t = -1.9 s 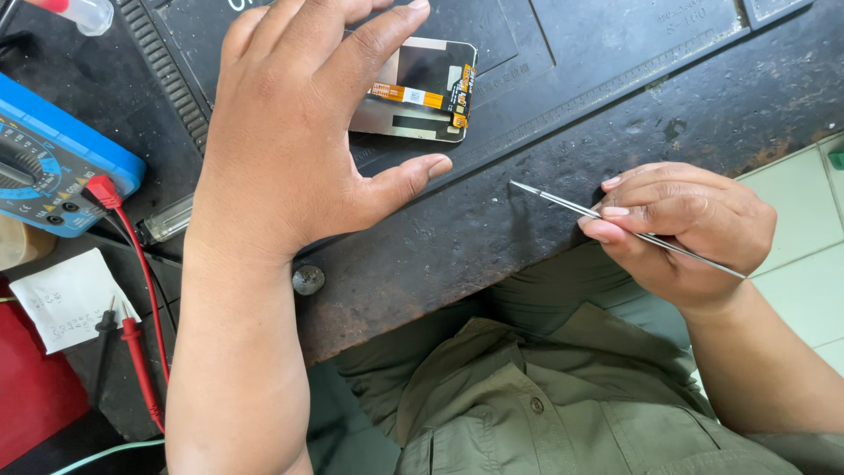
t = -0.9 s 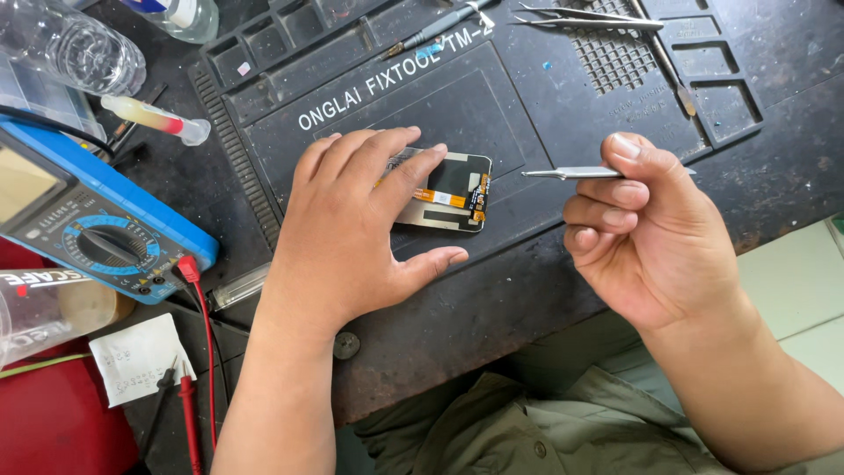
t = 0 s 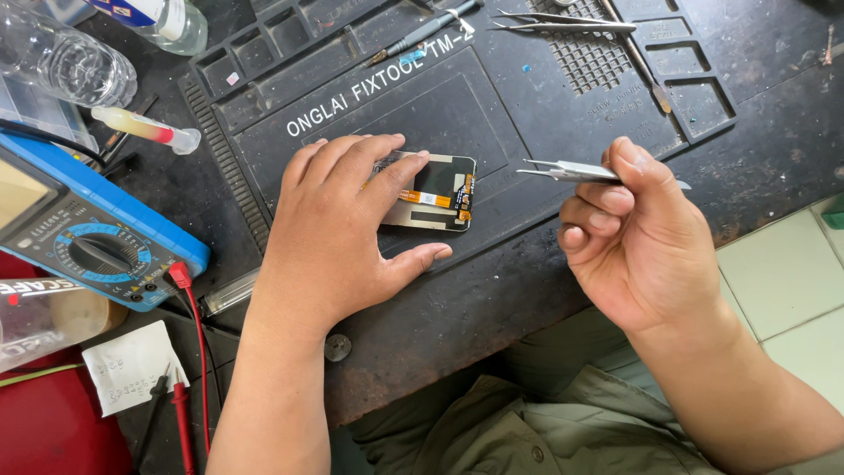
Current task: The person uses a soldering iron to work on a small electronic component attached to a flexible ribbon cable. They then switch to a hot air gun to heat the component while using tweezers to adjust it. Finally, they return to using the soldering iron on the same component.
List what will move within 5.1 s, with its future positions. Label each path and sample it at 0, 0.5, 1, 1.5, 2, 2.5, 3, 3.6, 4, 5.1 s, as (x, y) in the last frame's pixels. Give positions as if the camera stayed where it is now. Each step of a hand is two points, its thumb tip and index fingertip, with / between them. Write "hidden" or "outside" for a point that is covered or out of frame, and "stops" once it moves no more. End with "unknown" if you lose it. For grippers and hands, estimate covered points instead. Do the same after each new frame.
straight silver tweezers: (601, 175) (674, 92) outside outside outside outside outside (356, 128) (366, 169) (326, 192)
curved-tip tweezers: (564, 24) (564, 24) (564, 24) (564, 24) (564, 24) (564, 24) (564, 24) (564, 24) (564, 24) (537, 15)
phone screen with orange ribbon cable: (415, 190) (414, 190) (408, 197) (409, 195) (408, 197) (410, 197) (411, 196) (394, 193) stops
left hand: (443, 253)/(420, 160) (440, 250)/(413, 159) (438, 253)/(411, 164) (441, 255)/(410, 163) (437, 252)/(409, 161) (440, 255)/(410, 164) (441, 255)/(409, 162) (393, 183)/(407, 124) (364, 172)/(395, 183) (311, 187)/(370, 183)
right hand: (623, 153)/(635, 184) (693, 58)/(692, 102) outside outside (569, 6)/(573, 5) (557, 1)/outside (570, 6)/(571, 14) (423, 193)/(404, 175) (427, 262)/(410, 237) (539, 59)/(564, 72)

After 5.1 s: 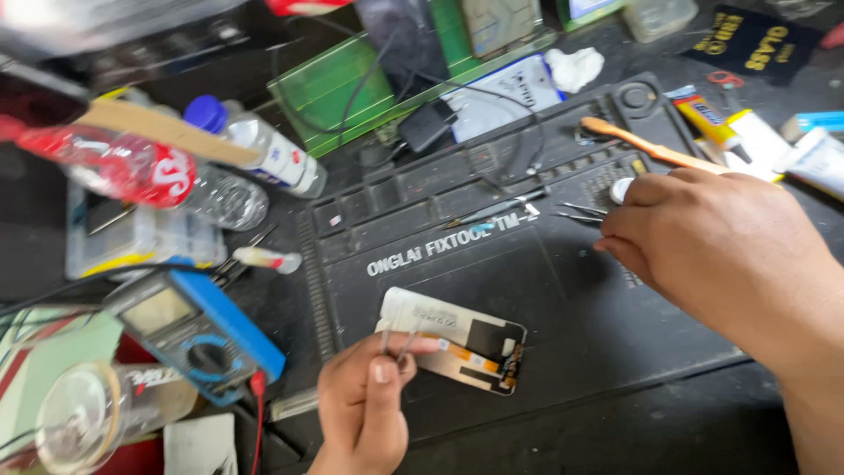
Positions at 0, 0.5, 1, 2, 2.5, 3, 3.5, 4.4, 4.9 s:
straight silver tweezers: (393, 351) (371, 375) (380, 385) (381, 354) (385, 349) (390, 348) (391, 349) (399, 340) (408, 337)
curved-tip tweezers: (596, 215) (630, 205) (598, 138) (578, 150) (574, 153) (575, 152) (588, 143) (594, 181) (602, 206)
left hand: (383, 354)/(430, 340) (383, 384)/(409, 361) (390, 405)/(413, 367) (376, 349)/(403, 342) (376, 345)/(400, 337) (380, 348)/(404, 335) (380, 347)/(403, 336) (386, 342)/(407, 335) (398, 344)/(417, 337)
right hand: (597, 244)/(621, 255) (634, 225)/(645, 213) (616, 141)/(617, 134) (594, 146)/(590, 146) (590, 150)/(586, 147) (588, 151)/(589, 148) (606, 142)/(607, 139) (611, 179)/(604, 179) (639, 209)/(631, 195)

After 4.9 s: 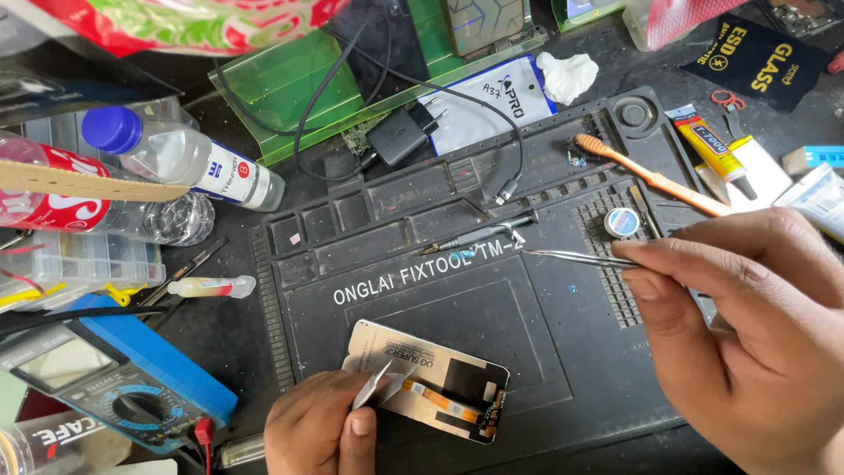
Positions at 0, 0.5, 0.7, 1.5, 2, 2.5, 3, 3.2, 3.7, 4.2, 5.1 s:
straight silver tweezers: (374, 388) (377, 392) (376, 389) (381, 377) (383, 390) (388, 385) (381, 388) (378, 382) (392, 352) (437, 345) (638, 446)
curved-tip tweezers: (604, 260) (588, 275) (581, 287) (612, 257) (594, 157) (578, 171) (587, 171) (599, 164) (595, 164) (623, 194) (623, 194)
phone screen with orange ribbon cable: (427, 380) (427, 380) (427, 380) (427, 380) (427, 380) (427, 380) (427, 380) (427, 380) (427, 380) (427, 380) (447, 381)
left hand: (362, 406)/(386, 381) (363, 406)/(389, 382) (364, 402)/(390, 380) (368, 392)/(390, 373) (371, 400)/(389, 378) (373, 403)/(391, 385) (368, 411)/(391, 381) (368, 407)/(392, 378) (381, 407)/(382, 370) (424, 397)/(354, 352) (468, 388)/(439, 327)
right hand: (644, 264)/(634, 244) (618, 280)/(604, 259) (614, 286)/(594, 289) (637, 259)/(618, 295) (614, 160)/(614, 156) (590, 175)/(586, 161) (605, 174)/(597, 159) (612, 171)/(608, 155) (614, 170)/(616, 158) (462, 405)/(434, 408) (589, 455)/(578, 402)

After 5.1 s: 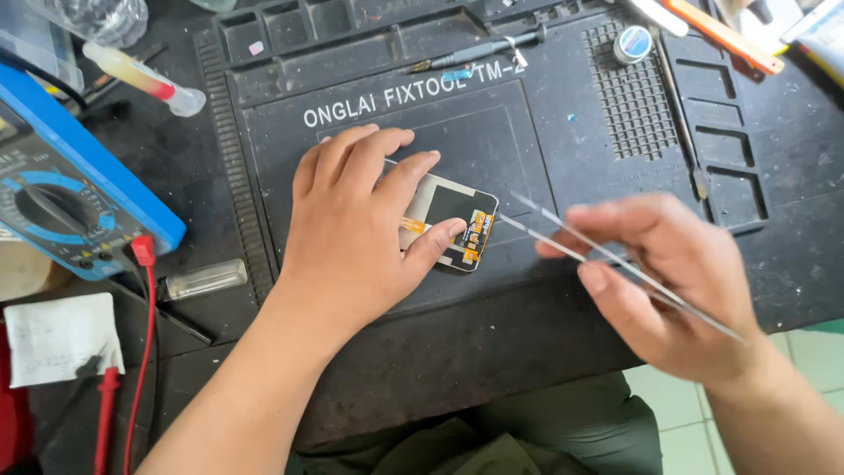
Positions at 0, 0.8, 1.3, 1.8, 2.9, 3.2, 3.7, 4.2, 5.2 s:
straight silver tweezers: (625, 269) (597, 272) (590, 277) (663, 185) (657, 179) stops
phone screen with orange ribbon cable: (433, 215) (432, 211) (435, 212) (415, 222) (415, 222) (415, 222) (415, 222) (426, 218) (422, 211)
blue and yellow soldering iron: hidden hidden hidden hidden outside outside outside (629, 320) (617, 323)
left hand: (455, 224)/(427, 156) (455, 226)/(425, 157) (455, 225)/(425, 158) (434, 173)/(426, 165) unknown
right hand: (586, 259)/(578, 212) (551, 256)/(554, 251) (542, 261)/(550, 255) (601, 254)/(647, 168) outside outside outside (606, 331)/(631, 311) (602, 331)/(627, 314)

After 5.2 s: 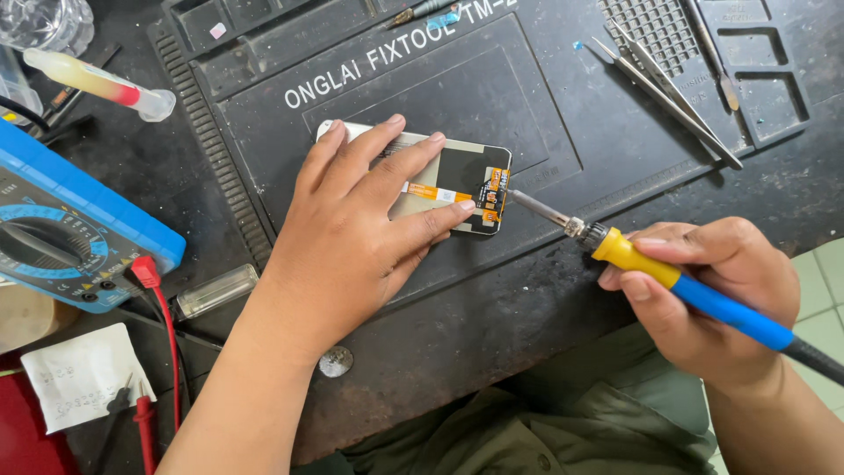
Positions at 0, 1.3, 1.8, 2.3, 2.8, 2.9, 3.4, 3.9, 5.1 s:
blue and yellow soldering iron: (649, 264) (647, 234) (644, 235) (648, 234) (646, 235) stops
right hand: (634, 276)/(658, 252) (629, 238)/(644, 223) (626, 239)/(644, 223) (631, 241)/(647, 224) (630, 240)/(646, 225) stops

